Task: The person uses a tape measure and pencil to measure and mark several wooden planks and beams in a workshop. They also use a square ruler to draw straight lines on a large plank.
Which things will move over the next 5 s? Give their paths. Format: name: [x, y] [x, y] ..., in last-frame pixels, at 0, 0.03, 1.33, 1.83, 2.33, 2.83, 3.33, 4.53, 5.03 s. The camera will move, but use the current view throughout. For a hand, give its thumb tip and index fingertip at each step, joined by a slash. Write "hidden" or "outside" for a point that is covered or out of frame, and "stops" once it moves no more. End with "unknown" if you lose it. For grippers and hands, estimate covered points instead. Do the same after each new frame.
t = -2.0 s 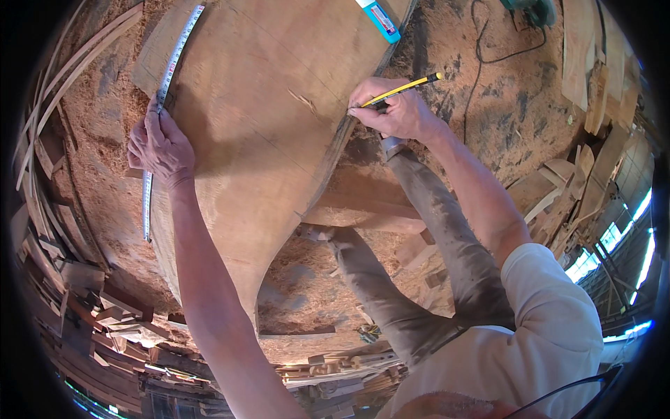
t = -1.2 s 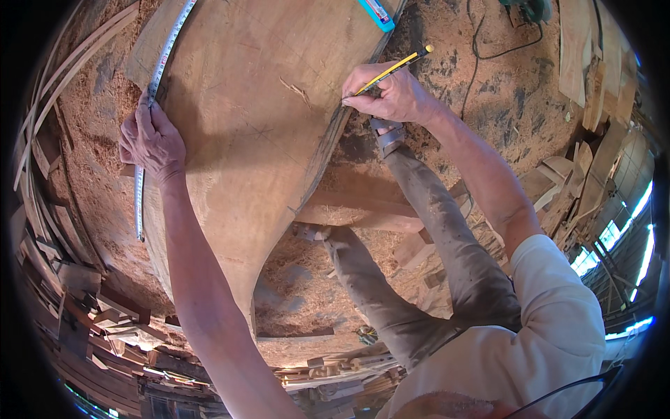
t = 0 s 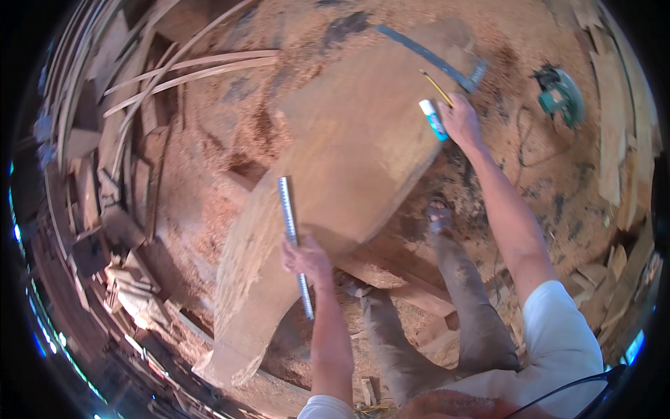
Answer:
blue and white marker pen: [433, 119] [433, 119] [433, 119] [428, 118] [425, 185] [452, 227] [444, 198] [438, 234] [421, 206]
metal square ruler: [434, 58] [434, 58] [397, 126] [373, 138] [373, 138] [373, 138] [373, 138] [373, 138] [368, 151]
left hand: [305, 239]/[283, 236] [308, 238]/[283, 237] [342, 209]/[315, 202] [343, 209]/[317, 202] [430, 206]/[421, 204] [427, 226]/[427, 236] [433, 228]/[440, 236] [435, 212]/[427, 224] [370, 215]/[364, 196]
right hand: [438, 105]/[443, 98] [437, 104]/[441, 96] [412, 150]/[410, 151] [424, 126]/[432, 114] [423, 188]/[421, 178] [447, 232]/[443, 228] [429, 198]/[424, 220] [444, 237]/[449, 237] [409, 207]/[411, 214]

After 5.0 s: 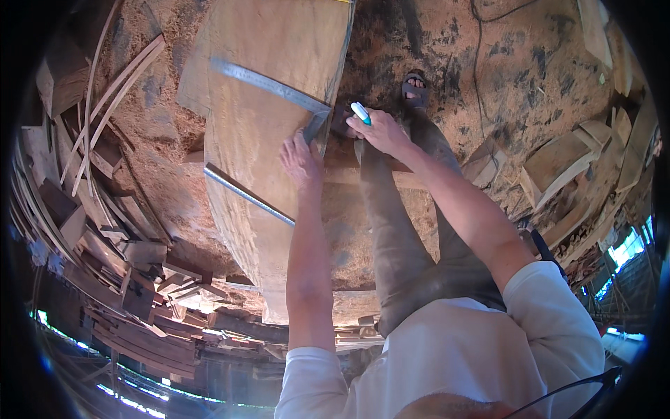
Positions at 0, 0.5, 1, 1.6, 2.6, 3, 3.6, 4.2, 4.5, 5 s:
blue and white marker pen: [362, 115] [359, 111] [355, 118] [357, 118] [359, 115] [359, 115] [357, 113] [360, 74] [359, 93] [359, 107]
metal square ruler: [280, 89] [293, 87] stops
left hand: [315, 142]/[301, 128] [316, 112]/[293, 92] [306, 100]/[270, 73] [306, 99]/[270, 72] [312, 104]/[270, 74] [313, 103]/[271, 73] [316, 104]/[271, 70] [318, 103]/[273, 70] [318, 104]/[274, 71] [322, 107]/[274, 68]
right hand: [347, 123]/[357, 125] [341, 113]/[343, 116] [336, 118]/[337, 118] [338, 118]/[340, 121] [341, 118]/[341, 119] [342, 116]/[342, 119] [339, 115]/[340, 118] [337, 68]/[342, 78] [345, 107]/[354, 106] [342, 111]/[345, 110]

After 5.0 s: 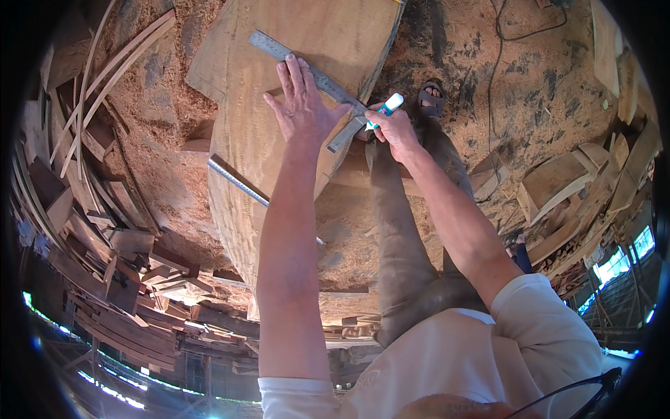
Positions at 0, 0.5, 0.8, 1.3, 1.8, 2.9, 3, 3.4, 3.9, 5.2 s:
blue and white marker pen: [384, 111] [385, 111] [385, 109] [305, 39] [283, 29] [296, 40] [286, 32] [295, 38] [365, 99] [350, 96]
metal square ruler: [317, 78] [317, 79] [316, 78] [315, 78] [319, 74] [320, 75] [320, 75] [321, 77] [319, 74] [283, 56]
right hand: [366, 113]/[368, 113] [367, 114]/[368, 114] [367, 113]/[371, 116] [292, 46]/[294, 35] [272, 34]/[274, 27] [285, 44]/[289, 36] [275, 37]/[279, 29] [287, 44]/[289, 38] [356, 99]/[357, 91] [336, 97]/[337, 107]

